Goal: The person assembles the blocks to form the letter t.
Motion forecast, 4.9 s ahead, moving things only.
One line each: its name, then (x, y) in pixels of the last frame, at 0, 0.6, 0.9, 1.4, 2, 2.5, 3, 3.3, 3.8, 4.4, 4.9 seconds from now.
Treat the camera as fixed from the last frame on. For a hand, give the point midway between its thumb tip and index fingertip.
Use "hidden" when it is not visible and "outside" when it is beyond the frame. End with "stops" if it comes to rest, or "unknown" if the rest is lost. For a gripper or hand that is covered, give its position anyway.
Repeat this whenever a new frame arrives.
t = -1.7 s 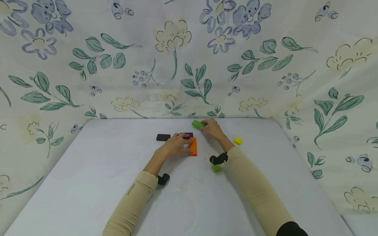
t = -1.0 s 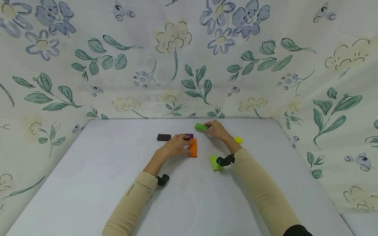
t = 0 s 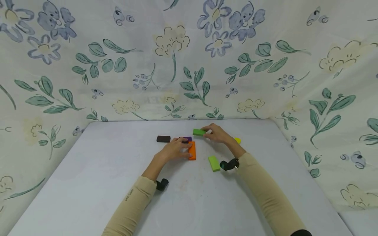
right hand: (199, 133) (200, 135) (200, 137) (200, 138) (199, 139) (198, 139) (198, 139) (197, 139) (197, 139) (197, 138) (194, 139)

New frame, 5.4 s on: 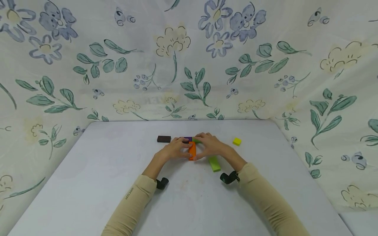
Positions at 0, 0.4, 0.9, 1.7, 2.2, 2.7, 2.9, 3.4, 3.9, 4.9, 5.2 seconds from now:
left hand: (188, 150) (188, 151) (188, 151) (188, 151) (185, 149) (170, 142) (165, 141) (160, 139) stops

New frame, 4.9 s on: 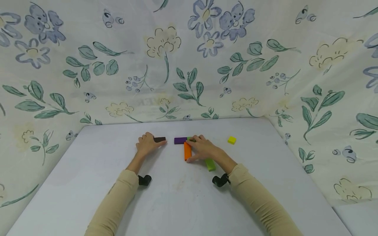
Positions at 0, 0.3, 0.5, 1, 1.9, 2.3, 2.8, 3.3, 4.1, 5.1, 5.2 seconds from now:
dark brown rectangular block: (159, 140) (160, 140) (159, 140) (161, 138) (160, 136) (159, 137) (159, 137) (159, 137) (161, 134) (165, 129) (165, 128)
left hand: (154, 140) (153, 140) (151, 139) (152, 136) (155, 137) (155, 138) (155, 138) (155, 138) (157, 135) (161, 130) (162, 129)

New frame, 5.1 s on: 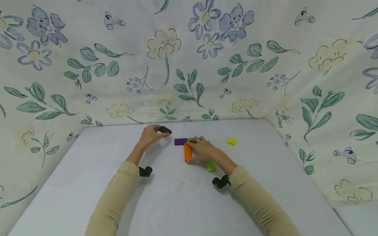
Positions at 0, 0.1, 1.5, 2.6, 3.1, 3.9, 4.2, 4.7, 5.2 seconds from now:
dark brown rectangular block: (165, 130) (165, 129) (175, 128) (184, 130) (186, 131) stops
left hand: (162, 131) (162, 130) (172, 128) (180, 130) (181, 131) stops

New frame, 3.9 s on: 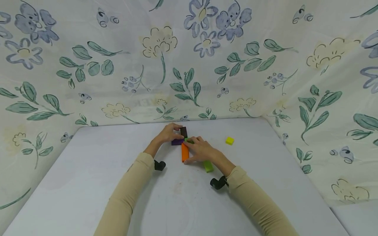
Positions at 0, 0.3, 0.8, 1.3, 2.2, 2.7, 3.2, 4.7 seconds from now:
left hand: (179, 132) (179, 132) (179, 132) (179, 133) (179, 138) (181, 141) stops

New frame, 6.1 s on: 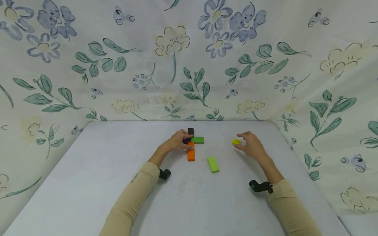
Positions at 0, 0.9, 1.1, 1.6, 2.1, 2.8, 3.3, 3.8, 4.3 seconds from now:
small yellow block: (236, 142) (236, 142) (236, 142) (236, 142) (236, 142) (234, 142) (231, 141) (227, 141) (224, 142)
right hand: (233, 141) (234, 143) (234, 143) (235, 143) (234, 144) (232, 143) (228, 143) (225, 143) (221, 144)

